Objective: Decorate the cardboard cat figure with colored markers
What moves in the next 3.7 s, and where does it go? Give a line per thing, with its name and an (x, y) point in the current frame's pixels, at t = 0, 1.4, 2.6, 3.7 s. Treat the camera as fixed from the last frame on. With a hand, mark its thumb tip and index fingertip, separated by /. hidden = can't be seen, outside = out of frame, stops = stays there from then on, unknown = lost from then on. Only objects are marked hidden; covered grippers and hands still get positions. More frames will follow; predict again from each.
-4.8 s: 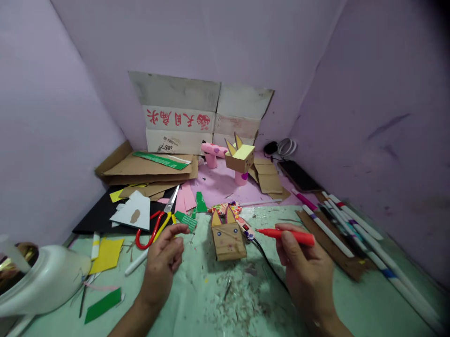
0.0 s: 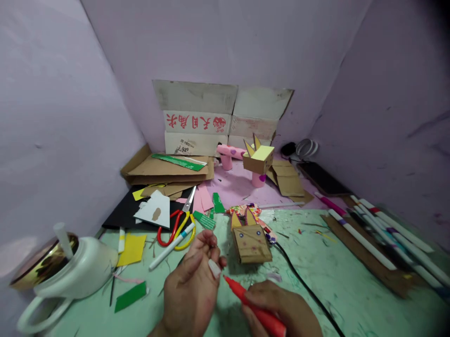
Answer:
red marker: hidden outside outside (235, 300)
left hand: (227, 246)/(231, 232) (241, 252)/(239, 250) (242, 253)/(241, 251) (222, 245)/(232, 234)

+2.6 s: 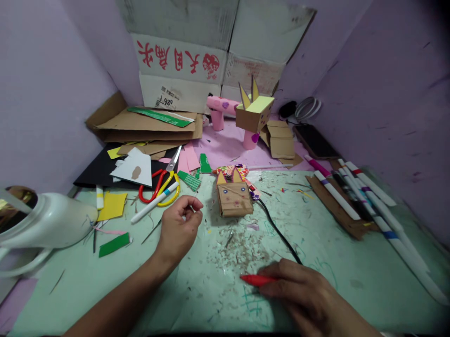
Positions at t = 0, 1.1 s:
red marker: (263, 281) (213, 247)
left hand: (224, 209)/(223, 208) (200, 201)/(213, 191)
right hand: (307, 294)/(279, 288) (255, 255)/(235, 246)

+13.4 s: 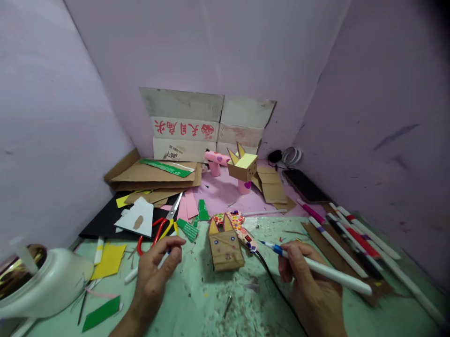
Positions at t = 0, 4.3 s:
white marker with blue band: (318, 268) (380, 261)
right hand: (310, 241)/(302, 252) outside/(413, 268)

